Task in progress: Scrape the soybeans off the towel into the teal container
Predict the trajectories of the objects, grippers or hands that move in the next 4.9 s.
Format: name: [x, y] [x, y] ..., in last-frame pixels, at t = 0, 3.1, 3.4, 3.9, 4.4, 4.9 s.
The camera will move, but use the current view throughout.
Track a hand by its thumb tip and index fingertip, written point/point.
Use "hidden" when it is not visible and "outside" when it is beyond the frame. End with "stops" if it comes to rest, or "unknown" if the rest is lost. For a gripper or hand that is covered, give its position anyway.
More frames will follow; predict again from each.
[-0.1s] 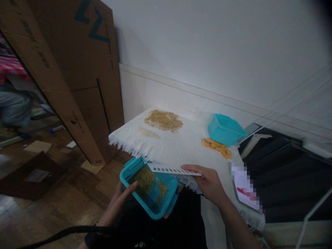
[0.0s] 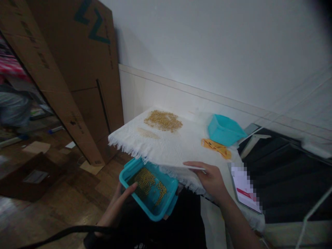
white slotted plastic scraper: [181, 167] [186, 131] [188, 135] [187, 136] [187, 134] [184, 135]
right hand: [194, 164]/[186, 163] [194, 132]/[195, 134] [196, 137]/[196, 138] [198, 137]/[195, 138] [198, 135]/[196, 136] [194, 136]/[192, 137]

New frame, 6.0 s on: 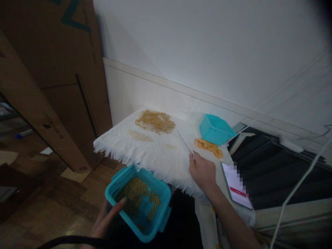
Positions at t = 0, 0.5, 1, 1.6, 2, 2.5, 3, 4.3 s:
white slotted plastic scraper: [186, 143] [158, 141] [147, 134] [150, 146] [147, 136] [145, 129] [154, 142] [153, 137]
left hand: [120, 212]/[123, 199] [116, 221]/[119, 202] [117, 224]/[119, 202] [117, 212]/[123, 196] [115, 217]/[123, 200] [113, 225]/[123, 203] [118, 206]/[121, 191] [122, 224]/[124, 204]
right hand: [192, 156]/[191, 153] [162, 159]/[158, 152] [151, 150]/[149, 149] [160, 148]/[161, 146] [155, 138]/[155, 135] [153, 131]/[154, 128] [163, 144]/[165, 142] [160, 150]/[159, 149]

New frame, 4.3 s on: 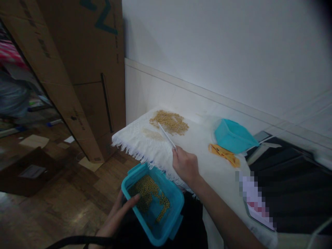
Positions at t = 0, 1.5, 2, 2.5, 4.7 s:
teal container with clip handles: [153, 203] hidden [161, 209] stops
white slotted plastic scraper: [168, 137] [204, 136] hidden hidden [194, 136]
right hand: [174, 150]/[172, 149] [209, 143]/[210, 142] unknown

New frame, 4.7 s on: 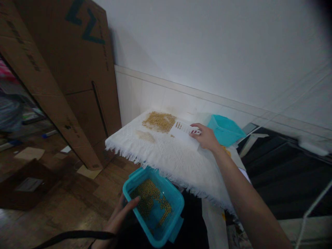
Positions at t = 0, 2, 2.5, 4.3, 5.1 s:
teal container with clip handles: [154, 205] [153, 196] [154, 200] [150, 203] [150, 204]
white slotted plastic scraper: [185, 133] [167, 178] [189, 146] [197, 131] [191, 133]
left hand: [132, 203]/[137, 192] [139, 186]/[136, 177] [138, 190]/[137, 177] [128, 214]/[129, 197] [128, 201]/[132, 196]
right hand: [192, 135]/[190, 127] [191, 195]/[173, 184] [195, 144]/[197, 142] [201, 131]/[204, 132] [193, 133]/[197, 134]

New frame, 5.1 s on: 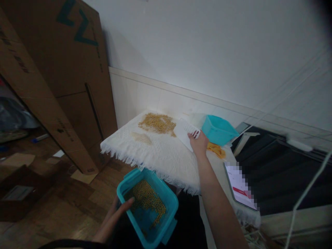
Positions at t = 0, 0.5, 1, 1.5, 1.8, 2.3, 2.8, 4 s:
left hand: [125, 205]/[129, 199] [131, 194]/[129, 185] [132, 195]/[127, 187] [131, 195]/[128, 187] [131, 194]/[128, 184] [132, 195]/[127, 185] [131, 195]/[128, 185] [130, 198]/[132, 187]

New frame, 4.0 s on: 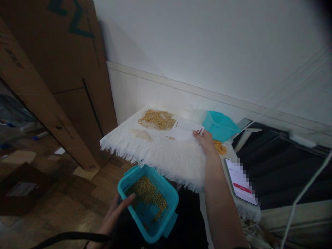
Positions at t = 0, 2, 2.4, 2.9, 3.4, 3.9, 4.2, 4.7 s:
teal container with clip handles: [148, 203] hidden [147, 191] [145, 195] stops
white slotted plastic scraper: [186, 131] [167, 177] [193, 136] [188, 133] [188, 133] [190, 133] [189, 134] [185, 133]
right hand: [193, 132]/[195, 133] [182, 184]/[173, 181] [199, 140]/[201, 145] [194, 134]/[198, 140] [195, 135]/[199, 141] [196, 136]/[200, 141] [195, 136]/[199, 142] [191, 135]/[194, 140]

